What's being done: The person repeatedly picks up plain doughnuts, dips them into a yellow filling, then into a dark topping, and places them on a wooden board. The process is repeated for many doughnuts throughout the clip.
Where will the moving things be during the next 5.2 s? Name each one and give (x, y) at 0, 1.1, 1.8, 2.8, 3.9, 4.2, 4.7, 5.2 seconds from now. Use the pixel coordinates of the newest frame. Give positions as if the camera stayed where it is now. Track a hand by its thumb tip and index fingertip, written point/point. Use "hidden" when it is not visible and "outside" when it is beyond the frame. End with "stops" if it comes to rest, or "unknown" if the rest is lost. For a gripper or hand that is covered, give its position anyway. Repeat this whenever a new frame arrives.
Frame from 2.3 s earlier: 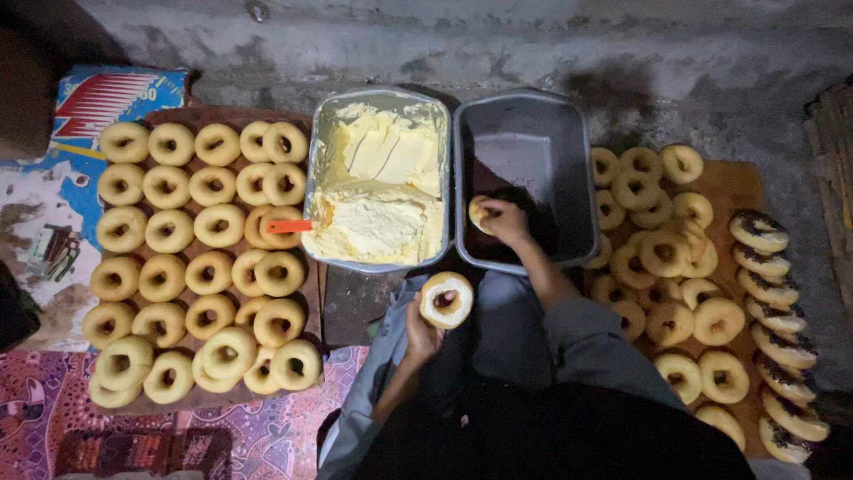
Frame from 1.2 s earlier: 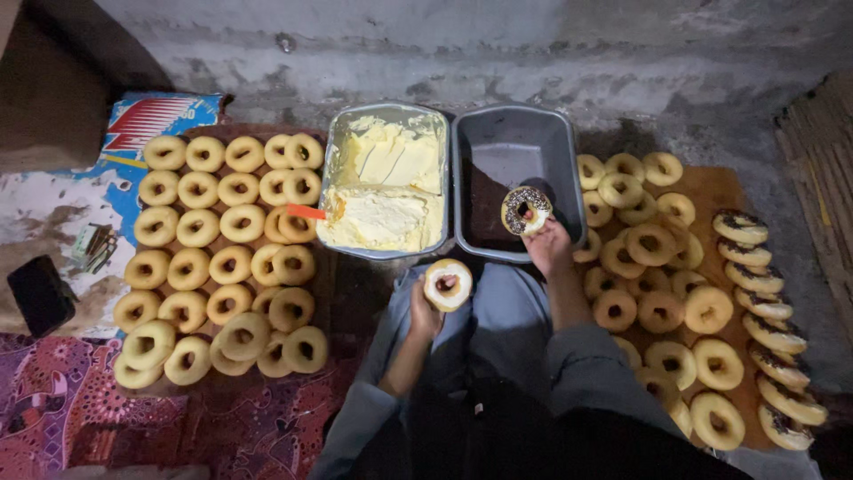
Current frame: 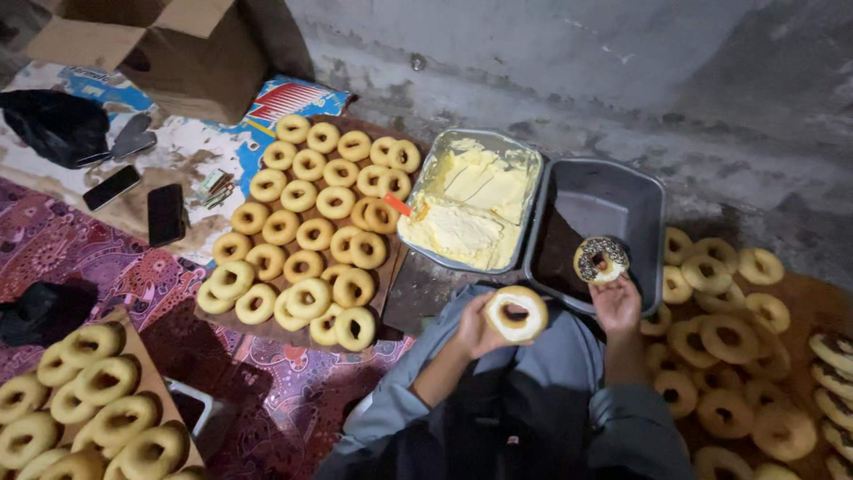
ring doughnut: (601, 260) (599, 264) (601, 261) (602, 262) (602, 263) (608, 268) (820, 361) outside
ring doughnut: (516, 313) (518, 312) (519, 310) (517, 311) (516, 311) (514, 313) (495, 315) (482, 323)
left hand: (491, 292)/(526, 295) (496, 286)/(529, 297) (496, 285)/(529, 296) (497, 281)/(533, 292) (495, 285)/(529, 295) (493, 285)/(526, 299) (477, 291)/(506, 300) (468, 294)/(493, 306)
right hand: (623, 270)/(617, 255) (621, 272)/(615, 256) (622, 275)/(614, 256) (623, 277)/(615, 262) (623, 278)/(614, 262) (630, 283)/(621, 265) (850, 382)/(837, 363) outside

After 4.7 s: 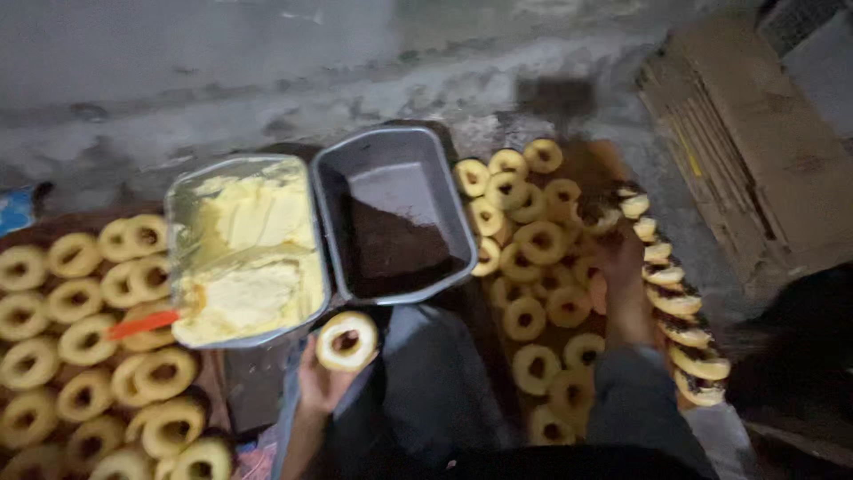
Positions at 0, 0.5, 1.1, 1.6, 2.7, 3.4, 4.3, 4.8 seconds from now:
ring doughnut: (596, 213) (616, 181) (607, 183) stops
ring doughnut: (346, 341) (337, 361) (393, 344) (394, 239) (603, 181) (591, 162) stops
ring doughnut: (616, 406) (616, 406) (616, 406) (616, 406) (616, 406) (616, 406) (616, 406) (667, 427)
left hand: (310, 338)/(344, 325) (303, 346)/(338, 335) (357, 324)/(376, 312) (352, 310)/(378, 310) (325, 318)/(356, 313) (327, 316)/(357, 322) (337, 330)/(361, 332) (339, 338)/(359, 340)
right hand: (622, 215)/(608, 204) (625, 182)/(619, 180) (432, 310)/(413, 305) (387, 225)/(388, 216) (629, 180)/(627, 174) (638, 152)/(652, 147) (660, 355)/(660, 342) (681, 392)/(683, 375)

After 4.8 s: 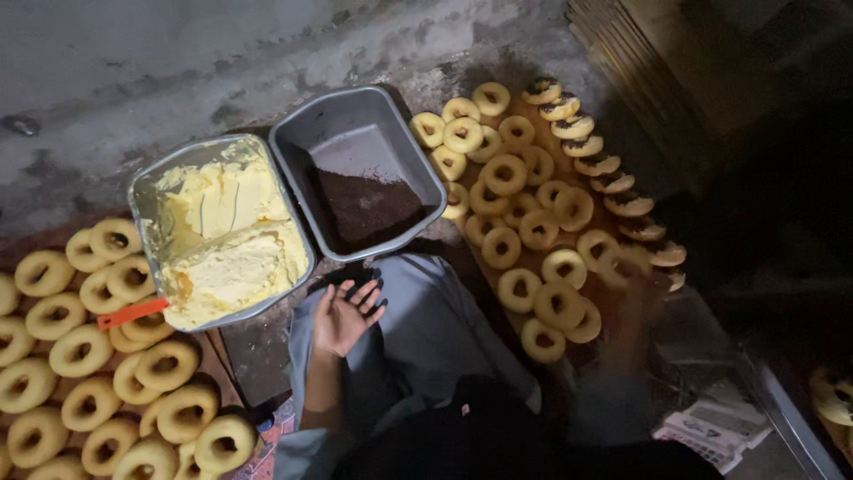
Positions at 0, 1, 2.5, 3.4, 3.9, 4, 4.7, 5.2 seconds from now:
ring doughnut: (626, 265) (294, 304) (224, 337) (371, 213) (455, 215) (519, 221) (613, 282) (614, 286)
ring doughnut: (600, 252) (296, 319) (238, 349) (350, 309) (332, 313) (326, 312) (330, 310) (379, 211)
left hand: (330, 286)/(349, 284) (253, 336)/(280, 306) (194, 359)/(216, 325) (310, 309)/(334, 301) (297, 317)/(322, 300) (291, 316)/(317, 299) (297, 314)/(324, 296) (308, 293)/(324, 282)
right hand: (643, 267)/(643, 253) (302, 322)/(292, 289) (250, 345)/(230, 344) (371, 225)/(362, 215) (486, 212)/(473, 199) (540, 232)/(531, 220) (648, 273)/(671, 269) (394, 198)/(393, 184)

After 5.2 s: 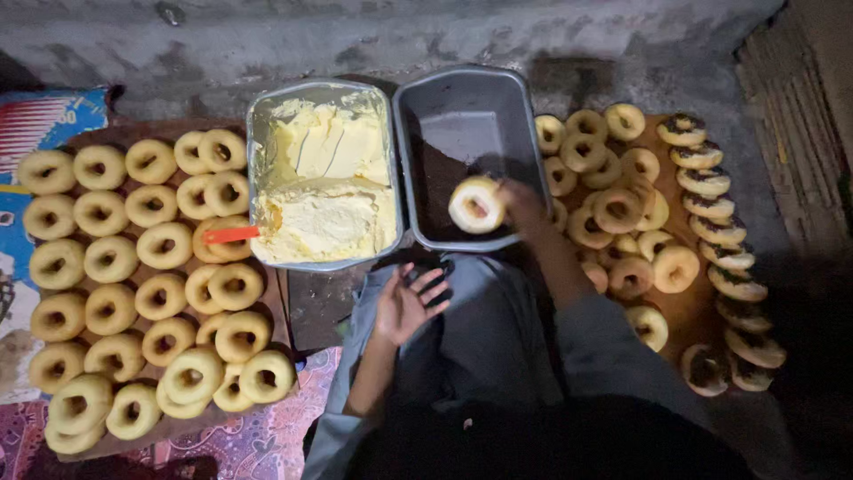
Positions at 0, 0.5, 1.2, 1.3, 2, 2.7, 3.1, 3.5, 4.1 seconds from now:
ring doughnut: (477, 205) (491, 198) (726, 330) (722, 331) (708, 340) stops
ring doughnut: (674, 268) (674, 268) (674, 268) (674, 268) (674, 268) (667, 235) (475, 262) (328, 228) (333, 232)
ring doughnut: (656, 247) (656, 247) (656, 247) (656, 247) (656, 247) (652, 241) (461, 273) (321, 311) (309, 295)
left hand: (395, 270)/(414, 264) (389, 264)/(411, 258) (376, 267)/(402, 263) (375, 267)/(401, 264) (383, 266)/(407, 261) (386, 267)/(407, 261) (430, 267)/(437, 243) (281, 314)/(310, 292) (285, 310)/(302, 280)
right hand: (500, 198)/(502, 183) (495, 202)/(495, 191) (704, 337)/(732, 326) (720, 334)/(733, 331) (707, 311)/(718, 304) (663, 230)/(686, 229) (455, 285)/(479, 240) (340, 243)/(330, 234) (339, 245)/(325, 235)

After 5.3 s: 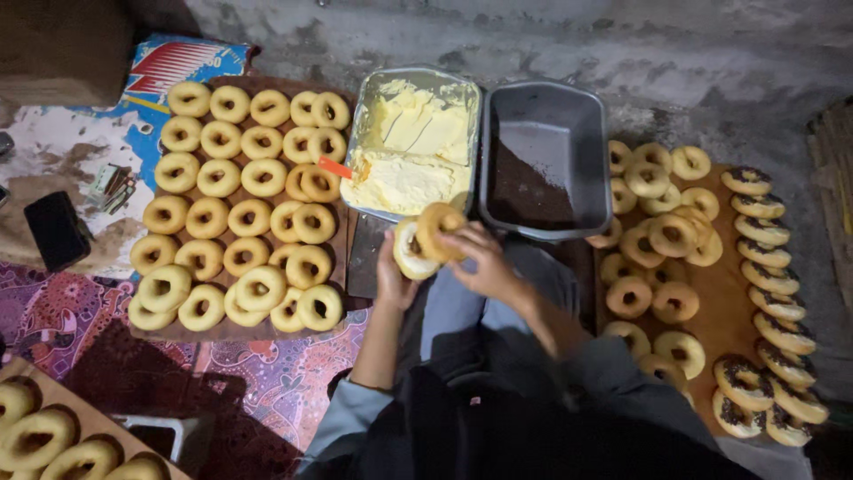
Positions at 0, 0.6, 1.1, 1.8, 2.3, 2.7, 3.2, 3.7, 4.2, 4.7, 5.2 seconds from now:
ring doughnut: (443, 232) (491, 212) (516, 202) (643, 279) (734, 353) (745, 348) stops
ring doughnut: (414, 249) (445, 241) (458, 261) (444, 263) (447, 259) (497, 291) (512, 204) (533, 188) (519, 170) (603, 224) (740, 323)
left hand: (386, 232)/(417, 224) (413, 233)/(437, 225) (427, 257)/(451, 250) (413, 254)/(435, 249) (416, 251)/(436, 242) (479, 267)/(491, 263) (451, 244)/(471, 240) (449, 245)/(470, 244) (451, 243)/(473, 242) (443, 238)/(466, 236) (442, 239)/(466, 240)
right hand: (448, 264)/(438, 235) (471, 250)/(479, 216) (520, 208)/(519, 192) (664, 300)/(657, 285) (757, 372)/(767, 367) (542, 280)/(526, 270) (521, 204)/(518, 193) (555, 184)/(540, 180) (511, 179)/(514, 165) (637, 232)/(631, 221) (761, 337)/(769, 334)

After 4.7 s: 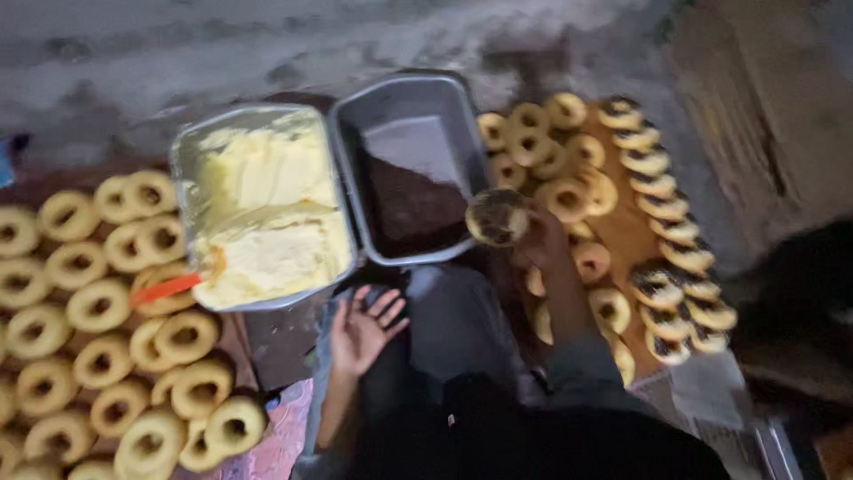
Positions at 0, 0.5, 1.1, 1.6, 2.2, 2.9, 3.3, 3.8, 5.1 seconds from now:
ring doughnut: (498, 217) (648, 256) stops
ring doughnut: (565, 200) (565, 200) (565, 200) (565, 200) (565, 200) (565, 200) (564, 189) (467, 227) (255, 317)
ring doughnut: (589, 187) (589, 187) (589, 187) (589, 187) (589, 187) (589, 187) (580, 181) (456, 242) (279, 342)
gray tub of chocolate sprinkles: (412, 168) (412, 168) (412, 168) (423, 165) (401, 153) (412, 164) stops
left hand: (342, 302)/(366, 289) (341, 305)/(368, 293) (346, 305)/(372, 292) (348, 295)/(370, 282) (351, 298)/(373, 287) (374, 255)/(391, 252) (367, 247)/(374, 253) (386, 265)/(411, 257) (249, 341)/(270, 312)
right hand: (533, 211)/(524, 201) (670, 261)/(676, 255) (634, 273)/(675, 249) (466, 245)/(465, 231) (445, 224)/(444, 220) (469, 243)/(461, 244) (581, 180)/(589, 177) (466, 235)/(474, 210) (297, 320)/(277, 316)

